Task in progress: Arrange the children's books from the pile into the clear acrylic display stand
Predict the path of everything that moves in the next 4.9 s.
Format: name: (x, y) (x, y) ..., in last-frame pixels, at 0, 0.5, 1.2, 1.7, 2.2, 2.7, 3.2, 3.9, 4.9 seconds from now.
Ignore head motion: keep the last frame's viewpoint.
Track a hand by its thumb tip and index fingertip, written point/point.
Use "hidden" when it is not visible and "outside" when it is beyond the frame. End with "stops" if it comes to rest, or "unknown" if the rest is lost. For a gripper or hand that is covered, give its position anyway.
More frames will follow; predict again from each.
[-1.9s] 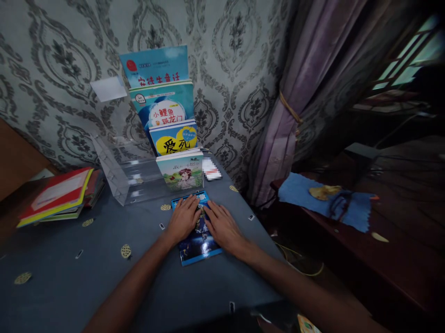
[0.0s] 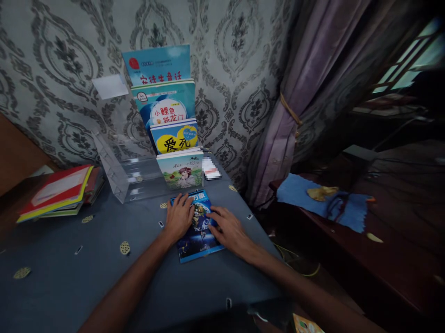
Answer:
blue book with Earth cover: (195, 225) (183, 228) (173, 227) (171, 224) (171, 224) (173, 227) (171, 224) (170, 219) (170, 224)
left hand: (192, 206)/(194, 199) (188, 206)/(193, 201) (204, 220)/(198, 209) (199, 215)/(196, 215) (200, 216)/(195, 215) (162, 238)/(163, 225) (168, 259)/(172, 240) (163, 254)/(174, 242) (161, 222)/(160, 214)
right hand: (210, 223)/(205, 216) (204, 224)/(198, 220) (209, 206)/(202, 201) (211, 205)/(204, 199) (207, 207)/(200, 200) (202, 214)/(196, 209) (191, 208)/(185, 201) (188, 220)/(180, 222) (176, 233)/(173, 219)

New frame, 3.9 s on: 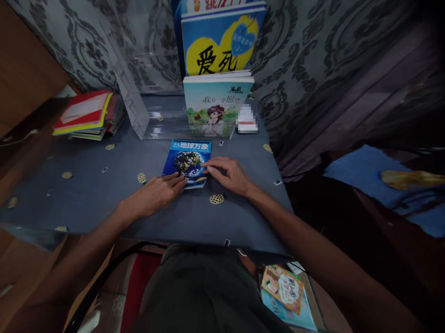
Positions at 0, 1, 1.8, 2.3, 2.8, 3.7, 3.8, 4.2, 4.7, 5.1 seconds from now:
blue book with Earth cover: (188, 163) (186, 168) (196, 170) (204, 173) (208, 157) (214, 124) (216, 119) (216, 88) (218, 76) (219, 84)
left hand: (176, 191)/(187, 184) (178, 164)/(178, 157) (184, 154)/(185, 150) (189, 157)/(192, 151) (194, 142)/(192, 137) (196, 111)/(194, 107) (196, 105)/(194, 102) (193, 77)/(193, 75) (189, 71)/(191, 63) (188, 82)/(190, 76)
right hand: (207, 167)/(197, 168) (191, 177)/(190, 164) (205, 148)/(207, 138) (219, 134)/(220, 143) unknown

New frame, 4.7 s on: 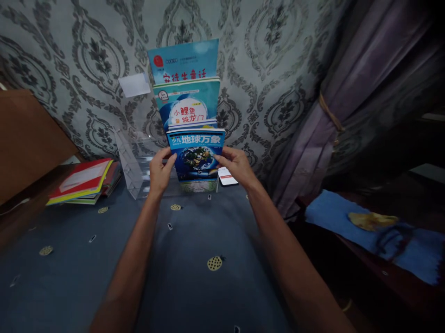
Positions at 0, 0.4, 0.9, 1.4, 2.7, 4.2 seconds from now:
blue book with Earth cover: (197, 156) (198, 161) (196, 163) (194, 163) (196, 172) (197, 172)
left hand: (176, 154)/(177, 148) (175, 159)/(177, 156) (174, 163)/(172, 154) (173, 161)/(171, 157) unknown
right hand: (212, 157)/(210, 155) (212, 164)/(211, 158) (215, 164)/(217, 164) (216, 162)/(214, 161) (217, 166)/(214, 168) (216, 163)/(214, 167)

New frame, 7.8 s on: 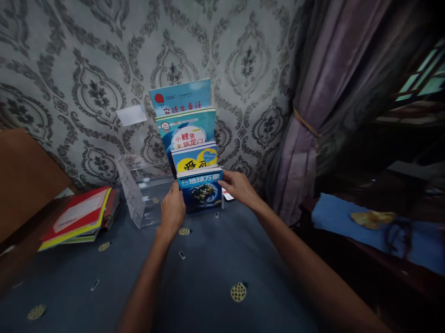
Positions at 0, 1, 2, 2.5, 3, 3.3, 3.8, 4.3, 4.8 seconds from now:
red book with pale pink panel: (76, 214) (76, 214) (76, 214) (76, 214) (79, 211) (78, 212) (97, 239) (107, 241) (122, 255)
left hand: (179, 191)/(182, 186) (174, 230)/(177, 232) (146, 232)/(152, 228) (93, 227)/(93, 219) (93, 220)/(95, 210) (89, 221)/(94, 214) (125, 237)/(123, 226) (87, 232)/(76, 224) (88, 261)/(83, 255)

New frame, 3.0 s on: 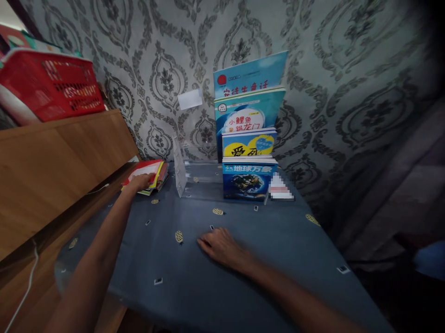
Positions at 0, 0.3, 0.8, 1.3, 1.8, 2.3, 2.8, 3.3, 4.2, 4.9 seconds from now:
red book with pale pink panel: (144, 172) (144, 173) (154, 193) (158, 199) (166, 212) (172, 218) (173, 219) (190, 231) (246, 239) (263, 245)
left hand: (151, 181)/(153, 175) (149, 181)/(152, 177) (172, 198)/(171, 190) (148, 188)/(142, 180) (147, 206)/(144, 203) (153, 212)/(152, 208) (157, 218)/(156, 213) (175, 230)/(171, 222) (209, 243)/(213, 234) (227, 248)/(233, 240)
right hand: (199, 241)/(207, 249) (200, 241)/(206, 249) (199, 240)/(207, 249) (199, 241)/(206, 249) (198, 241)/(204, 248) (199, 242)/(205, 249) (234, 222)/(235, 227) (258, 215)/(253, 215) (264, 214)/(259, 212) (261, 221)/(256, 220)

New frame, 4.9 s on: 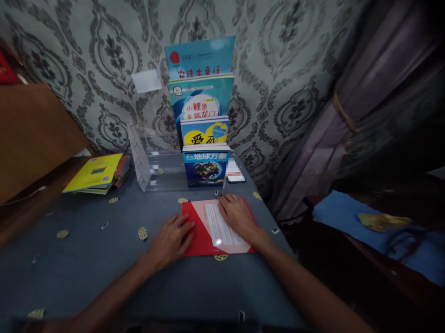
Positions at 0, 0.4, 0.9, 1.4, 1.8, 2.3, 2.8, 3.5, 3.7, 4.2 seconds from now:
left hand: (190, 234)/(196, 225) (180, 211)/(188, 208) (183, 205)/(189, 203) (179, 204)/(188, 203) (178, 204)/(188, 203) (178, 205)/(189, 204) (177, 205)/(189, 204) (191, 216)/(188, 202) stops
right hand: (219, 204)/(216, 203) (220, 205)/(216, 202) (222, 206)/(223, 203) (209, 214)/(204, 209) (189, 216)/(184, 210) (189, 216)/(184, 211) (187, 256)/(177, 249) (212, 270)/(202, 256) (246, 273)/(234, 255) (271, 265)/(261, 252)

